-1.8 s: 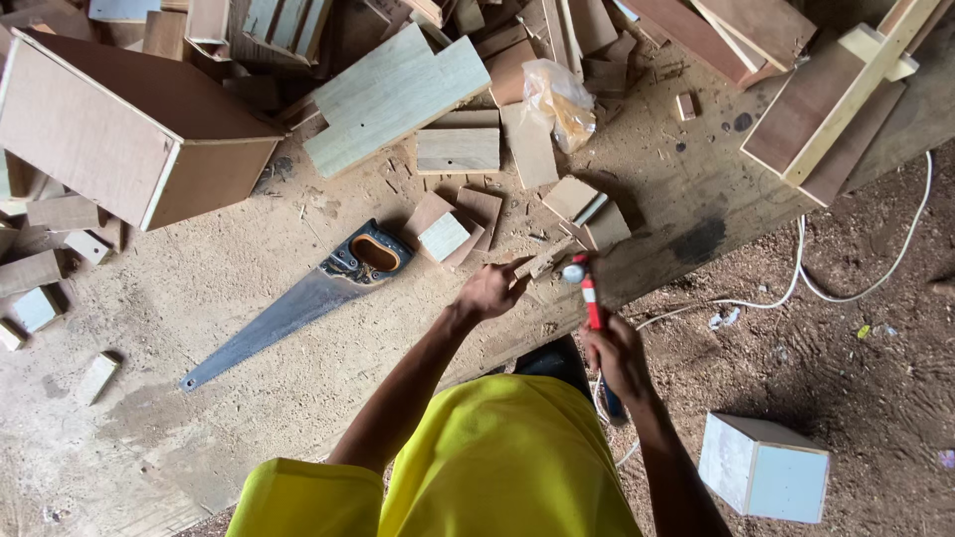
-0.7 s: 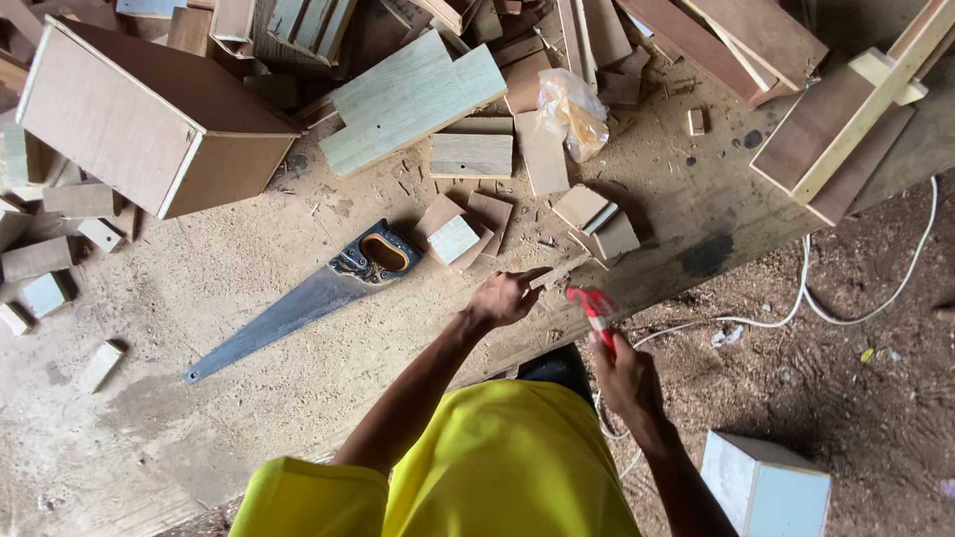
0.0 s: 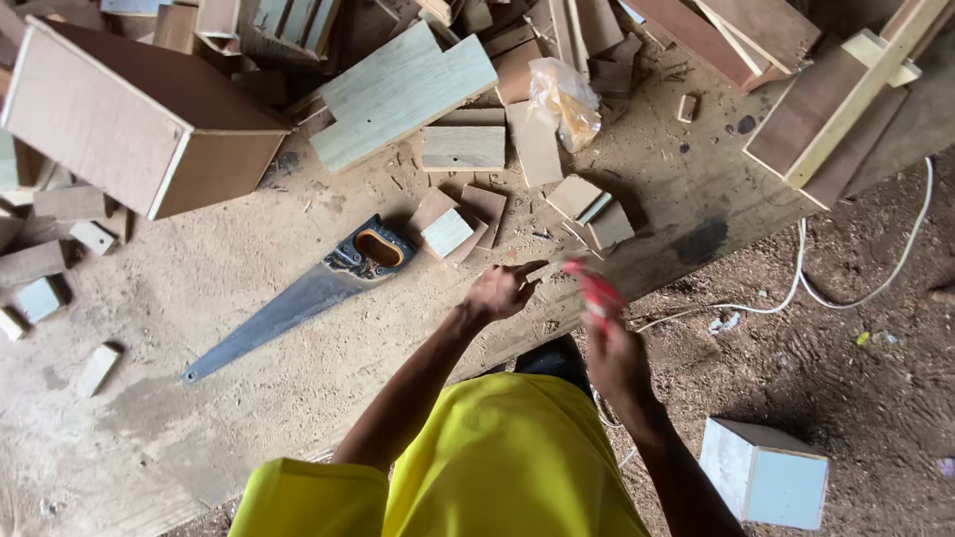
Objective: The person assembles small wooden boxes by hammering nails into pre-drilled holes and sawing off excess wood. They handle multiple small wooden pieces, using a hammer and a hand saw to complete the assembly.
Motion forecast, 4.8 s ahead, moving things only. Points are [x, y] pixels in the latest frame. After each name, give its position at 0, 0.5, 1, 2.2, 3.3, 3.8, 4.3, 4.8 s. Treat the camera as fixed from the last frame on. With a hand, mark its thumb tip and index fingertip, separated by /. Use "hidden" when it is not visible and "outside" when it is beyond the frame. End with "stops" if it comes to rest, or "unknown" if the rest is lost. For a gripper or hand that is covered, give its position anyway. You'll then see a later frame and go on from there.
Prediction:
red claw hammer: [600, 306] [591, 313] [591, 318] [608, 295] [580, 305] [585, 301] [589, 299] [621, 298]
right hand: [593, 316]/[586, 319] [582, 323]/[588, 339] [589, 326]/[594, 342] [597, 325]/[598, 316] [574, 307]/[585, 302] [577, 315]/[585, 313] [582, 319]/[591, 313] [602, 311]/[603, 308]

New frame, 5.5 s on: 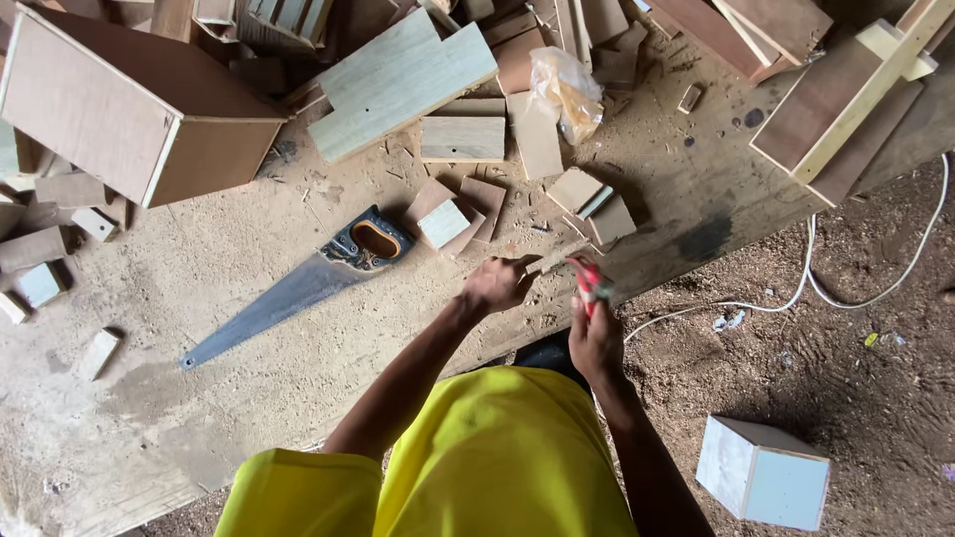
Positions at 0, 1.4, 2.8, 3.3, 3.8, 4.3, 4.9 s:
small nailed wooden assembly: [552, 260] [547, 276] [552, 291] [554, 290] [555, 283] stops
left hand: [532, 277]/[538, 257] [538, 306]/[519, 258] [550, 298]/[547, 255] stops
right hand: [577, 301]/[581, 301] [591, 328]/[598, 331] [581, 321]/[590, 318] [588, 317]/[598, 308] [584, 326]/[593, 330] [606, 325]/[619, 317] [599, 336]/[595, 344]

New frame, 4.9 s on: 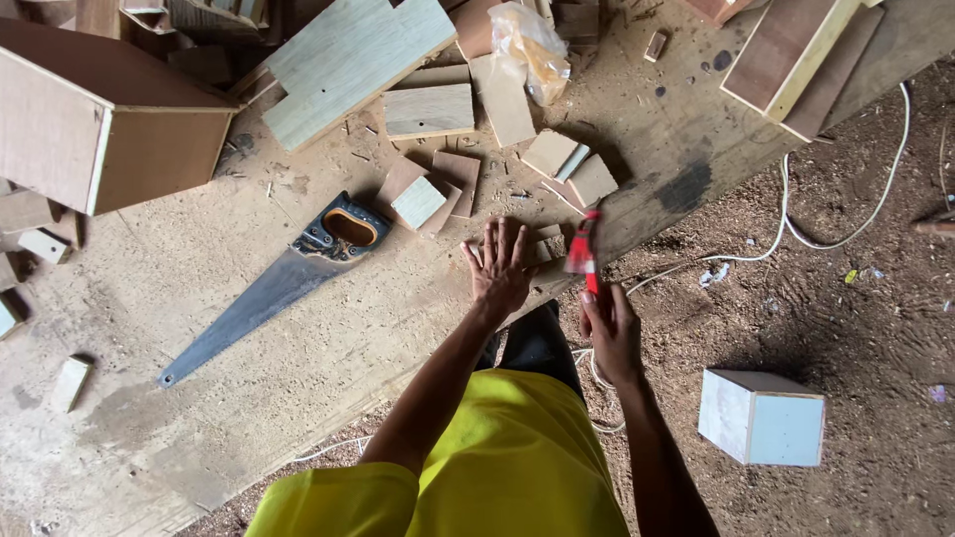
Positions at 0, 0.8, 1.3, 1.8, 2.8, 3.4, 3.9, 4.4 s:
red claw hammer: [589, 272] [568, 279] [576, 287] [592, 270] [594, 278] [592, 254] [598, 269] [606, 260]
small nailed wooden assembly: [543, 251] [538, 231] [537, 246] [548, 242] [548, 247] [547, 248] [543, 255] [548, 247]
left hand: [538, 269]/[521, 226] [536, 247]/[530, 229] [539, 254]/[536, 228] [551, 255]/[554, 221] [543, 260]/[548, 222] [537, 264]/[538, 232] [541, 264]/[546, 229] [545, 261]/[548, 223]
right hand: [591, 297]/[588, 305] [565, 293]/[569, 308] [574, 297]/[573, 308] [586, 289]/[586, 296] [586, 283]/[588, 281] [589, 278]/[588, 295] [583, 285]/[590, 283] [591, 279]/[593, 288]

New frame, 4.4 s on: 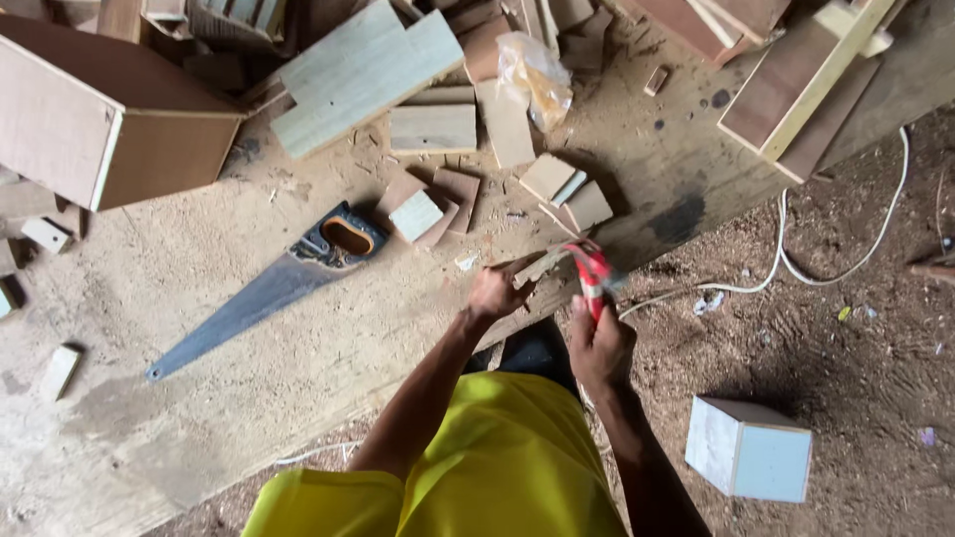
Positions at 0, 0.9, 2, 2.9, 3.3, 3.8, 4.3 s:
red claw hammer: [594, 286] [580, 306] [567, 289] [593, 295] [568, 303] [586, 293] [554, 296]
right hand: [578, 304]/[580, 313] [570, 322]/[579, 326] [561, 308]/[571, 312] [584, 320]/[586, 328] [564, 317]/[569, 325] [573, 307]/[573, 309] [554, 313]/[562, 323]

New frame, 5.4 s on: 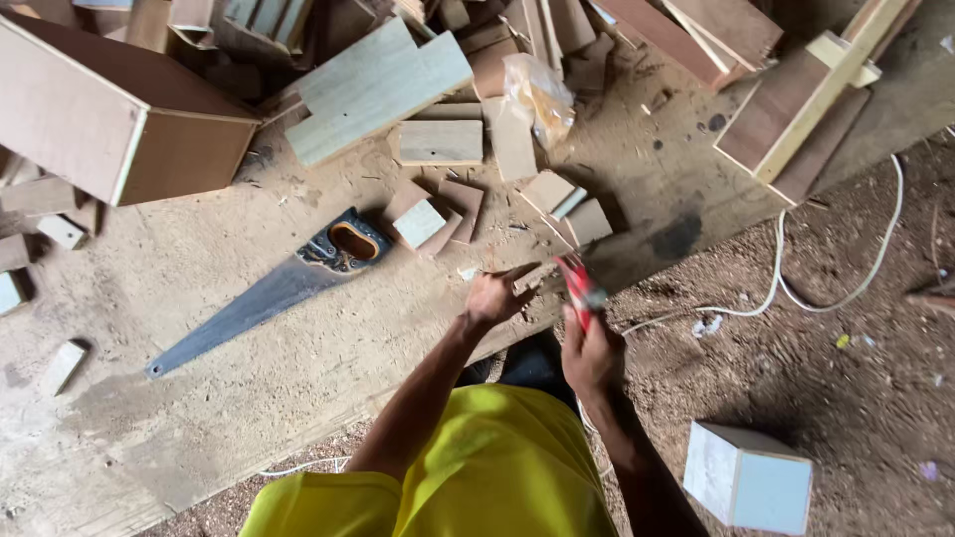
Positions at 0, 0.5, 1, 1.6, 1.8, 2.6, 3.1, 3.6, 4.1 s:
red claw hammer: [583, 298] [612, 295] [601, 295] [583, 312] [575, 314] [567, 308] [565, 304] [573, 296] [569, 304]
small nailed wooden assembly: [537, 276] [542, 268] [542, 278] [533, 304] [527, 305] [522, 301] [517, 299] [529, 289] [513, 281]
left hand: [535, 291]/[534, 264] [531, 292]/[532, 259] [538, 286]/[534, 255] [521, 265]/[528, 252] [523, 269]/[518, 262] [524, 270]/[518, 257] [477, 233]/[492, 243] [515, 296]/[522, 274] [505, 302]/[505, 276]
right hand: [570, 313]/[571, 315] [599, 321]/[599, 328] [593, 314]/[591, 329] [544, 314]/[568, 324] [536, 317]/[562, 327] [528, 316]/[556, 322] [526, 312]/[553, 319] [547, 295]/[555, 306] [557, 333]/[567, 342]

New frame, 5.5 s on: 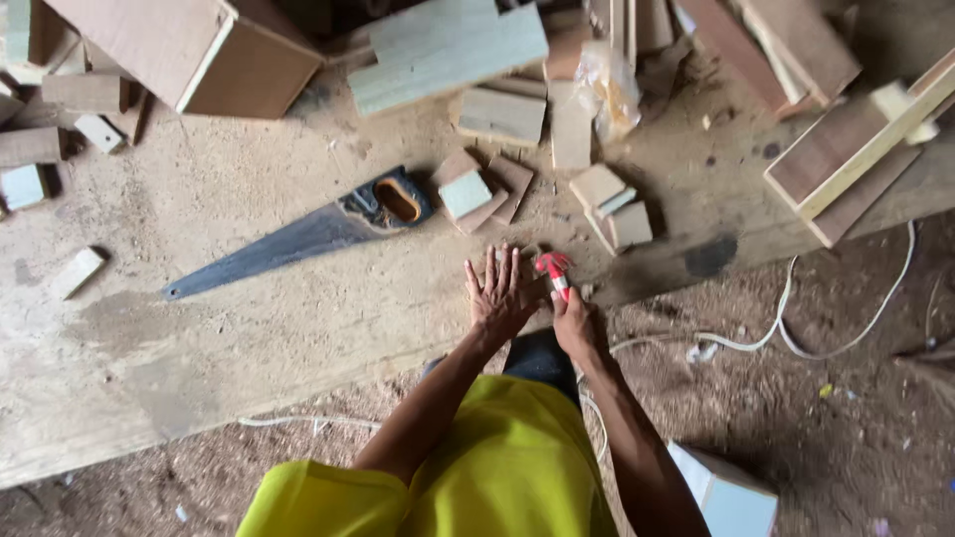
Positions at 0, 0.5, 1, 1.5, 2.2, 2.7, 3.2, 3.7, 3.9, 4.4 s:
red claw hammer: [560, 283] [574, 259] [572, 273] [524, 268] [476, 269] [488, 271] [483, 269] [490, 280] [491, 262] [491, 272]
small nailed wooden assembly: [530, 279] [535, 272] [539, 275] [500, 285] [471, 299] [472, 298] [469, 302] [470, 295] stops
left hand: [544, 303]/[516, 247] [549, 300]/[517, 247] [529, 285]/[519, 247] [490, 307]/[475, 268] [474, 310]/[438, 289] [476, 299]/[431, 284] stops
right hand: [559, 293]/[568, 286] [567, 275]/[576, 279] [564, 281]/[573, 287] [526, 282]/[539, 279] [481, 280]/[491, 272] [491, 282]/[498, 273] [494, 282]/[499, 276] [504, 288]/[497, 277] [501, 279]/[507, 274] [502, 285]/[510, 277]

